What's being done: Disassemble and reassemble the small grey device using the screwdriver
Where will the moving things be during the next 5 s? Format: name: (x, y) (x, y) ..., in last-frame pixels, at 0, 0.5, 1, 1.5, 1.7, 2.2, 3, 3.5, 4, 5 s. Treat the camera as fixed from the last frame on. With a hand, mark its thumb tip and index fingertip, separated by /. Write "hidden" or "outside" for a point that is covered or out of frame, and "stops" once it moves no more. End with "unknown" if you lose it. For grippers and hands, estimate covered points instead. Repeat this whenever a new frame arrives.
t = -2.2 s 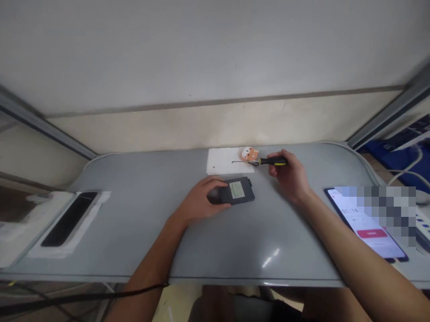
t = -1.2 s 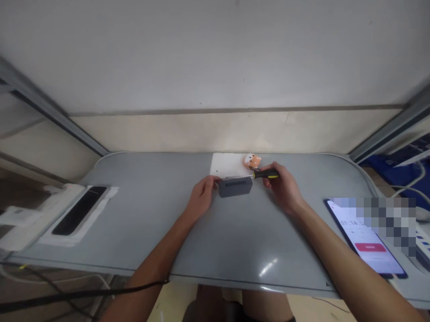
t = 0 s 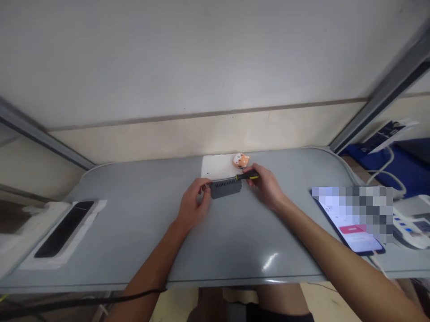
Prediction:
black and yellow screwdriver: (245, 176) (245, 175) (245, 175) (233, 175) (231, 177) (255, 172) (262, 172) (260, 172) (258, 170) (273, 167)
left hand: (208, 188)/(212, 184) (208, 189)/(212, 182) (208, 189)/(213, 185) (212, 192)/(212, 187) (209, 192)/(210, 187) (202, 187)/(208, 185) (223, 192)/(230, 185) (223, 192)/(233, 183) (230, 196)/(243, 185) (219, 186)/(219, 180)
right hand: (252, 164)/(243, 174) (253, 164)/(243, 173) (254, 163)/(245, 172) (235, 175)/(230, 174) (234, 179)/(228, 176) (262, 161)/(257, 169) (268, 157)/(264, 168) (265, 158)/(261, 168) (266, 158)/(260, 168) (288, 159)/(277, 165)

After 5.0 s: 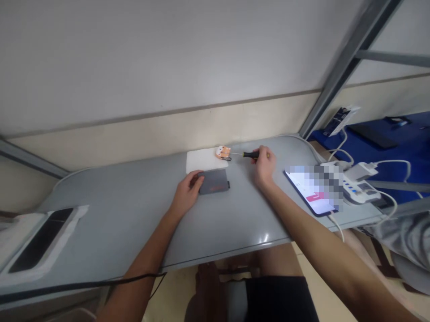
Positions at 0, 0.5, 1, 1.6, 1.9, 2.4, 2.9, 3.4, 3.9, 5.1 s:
black and yellow screwdriver: (250, 155) (241, 178) (235, 178) (226, 185) (224, 189) (238, 184) (221, 189) (222, 189) (231, 174) (241, 168)
tiny black screw: hidden hidden hidden hidden hidden hidden (204, 194) (203, 195) (206, 185) (197, 165)
left hand: (203, 178)/(203, 173) (200, 178)/(205, 176) (199, 179)/(204, 177) (200, 179)/(205, 176) (199, 180)/(204, 176) (200, 180)/(204, 176) (199, 179)/(204, 176) (199, 177)/(202, 173) (206, 184)/(208, 183) (196, 167)/(198, 167)
right hand: (262, 146)/(253, 153) (240, 160)/(249, 177) (237, 159)/(241, 176) (227, 171)/(232, 183) (226, 174)/(230, 187) (238, 170)/(252, 184) (224, 179)/(233, 192) (225, 178)/(232, 192) (243, 157)/(237, 172) (252, 150)/(244, 164)

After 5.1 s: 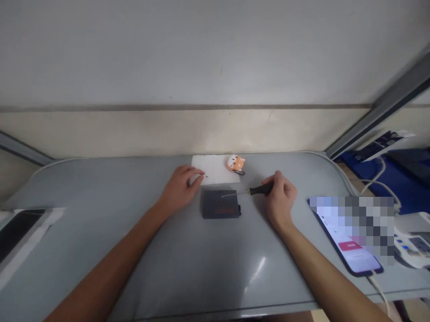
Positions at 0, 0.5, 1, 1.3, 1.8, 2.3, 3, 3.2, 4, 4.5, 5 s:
black and yellow screwdriver: (259, 190) (267, 176) (255, 185) (261, 182) (259, 183) (253, 184) (253, 181) (255, 182) (266, 197) (266, 203) (263, 201)
device base with green circuit board: (221, 205) (221, 212) (213, 216) (212, 216) (216, 221) (216, 228) (215, 229) (215, 229) (215, 230) (219, 214) (221, 213)
grey device cover: (220, 204) (221, 211) (213, 215) (212, 215) (216, 220) (216, 227) (215, 228) (215, 228) (217, 228) (221, 213) (223, 212)
tiny black screw: hidden (231, 191) (231, 191) (231, 191) (231, 192) (219, 197) (199, 184) (200, 174) stops
left hand: (202, 178)/(205, 177) (211, 207)/(218, 186) (213, 195)/(220, 196) (212, 197)/(218, 197) (217, 210)/(219, 200) (219, 204)/(221, 198) (202, 181)/(202, 189) (202, 171)/(201, 176) (209, 243)/(219, 205) (215, 229)/(217, 198) (216, 233)/(216, 203)
right hand: (277, 170)/(263, 185) (285, 158)/(274, 171) (262, 166)/(258, 181) (275, 163)/(267, 178) (270, 166)/(264, 180) (267, 164)/(260, 178) (268, 162)/(259, 177) (267, 162)/(260, 177) (270, 171)/(271, 189) (273, 178)/(268, 198) (272, 177)/(265, 196)

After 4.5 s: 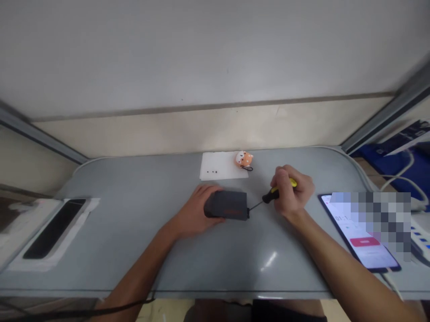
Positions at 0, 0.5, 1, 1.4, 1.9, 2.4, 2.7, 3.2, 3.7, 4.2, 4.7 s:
black and yellow screwdriver: (271, 195) (269, 193) (249, 198) (255, 197) (269, 185) (274, 193) (272, 192) (266, 187) (262, 185) (292, 165) (276, 173)
device base with green circuit board: (227, 206) (229, 205) (233, 205) (225, 203) (221, 199) stops
grey device cover: (229, 205) (231, 204) (239, 203) (251, 200) (265, 198) (269, 196) stops
tiny dark screw: hidden hidden hidden hidden hidden (256, 211) (254, 212) (242, 205) (235, 204) (231, 165) (231, 173)
left hand: (224, 219)/(225, 191) (225, 223)/(224, 195) (234, 227)/(233, 192) (228, 223)/(227, 188) (217, 211)/(218, 187) (219, 204)/(221, 189) (218, 201)/(221, 189) (232, 209)/(235, 210) (231, 207)/(233, 207) (232, 167)/(232, 171) (209, 175)/(213, 178)
right hand: (278, 171)/(274, 191) (277, 171)/(271, 189) (264, 182)/(255, 195) (267, 178)/(260, 192) (288, 164)/(276, 180) (276, 172)/(277, 190) (277, 168)/(275, 186) (281, 161)/(272, 179) (276, 163)/(268, 178) (306, 151)/(298, 157) (286, 158)/(280, 165)

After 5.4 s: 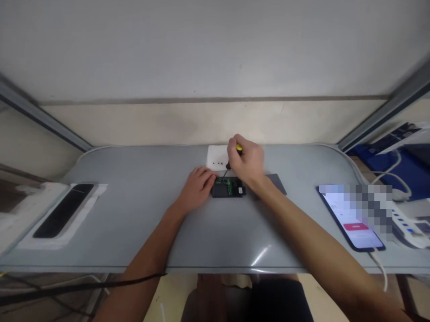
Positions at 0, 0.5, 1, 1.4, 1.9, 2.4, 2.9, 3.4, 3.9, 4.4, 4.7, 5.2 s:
black and yellow screwdriver: (231, 162) (225, 160) (226, 159) (225, 155) (224, 153) (227, 152) (224, 151) (224, 152) stops
right hand: (232, 140)/(238, 155) (221, 140)/(226, 153) (223, 140)/(227, 153) (218, 140)/(220, 143) (226, 128)/(224, 139) (226, 128)/(226, 143) (228, 127)/(220, 143) (221, 130)/(223, 142) (227, 124)/(224, 141) (226, 126)/(227, 145) stops

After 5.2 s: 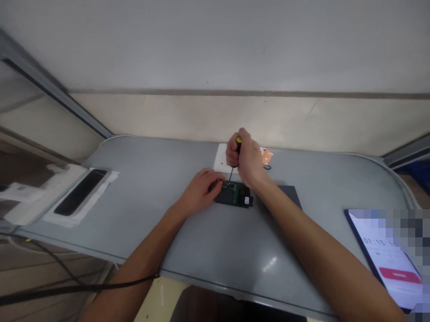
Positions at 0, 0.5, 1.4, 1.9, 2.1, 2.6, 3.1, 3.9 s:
black and yellow screwdriver: (236, 155) (235, 155) (235, 156) (240, 153) (242, 151) (319, 130) (290, 176) (284, 186)
grey device cover: (283, 198) (283, 198) (283, 198) (283, 198) (283, 198) (283, 198) (283, 198) (273, 196)
tiny circuit board screw: hidden hidden hidden (225, 183) (224, 182) (224, 182) (244, 163) (245, 167)
left hand: (222, 182)/(225, 184) (221, 183)/(226, 184) (222, 181)/(225, 183) (222, 181)/(226, 182) (224, 184)/(226, 179) (223, 182)/(224, 183) (244, 163)/(245, 165) (242, 204)/(246, 181)
right hand: (239, 124)/(238, 148) (241, 121)/(239, 147) (242, 120)/(240, 148) (249, 114)/(247, 142) (251, 111)/(249, 140) (379, 44)/(320, 129) (275, 165)/(280, 185) (274, 198)/(269, 182)

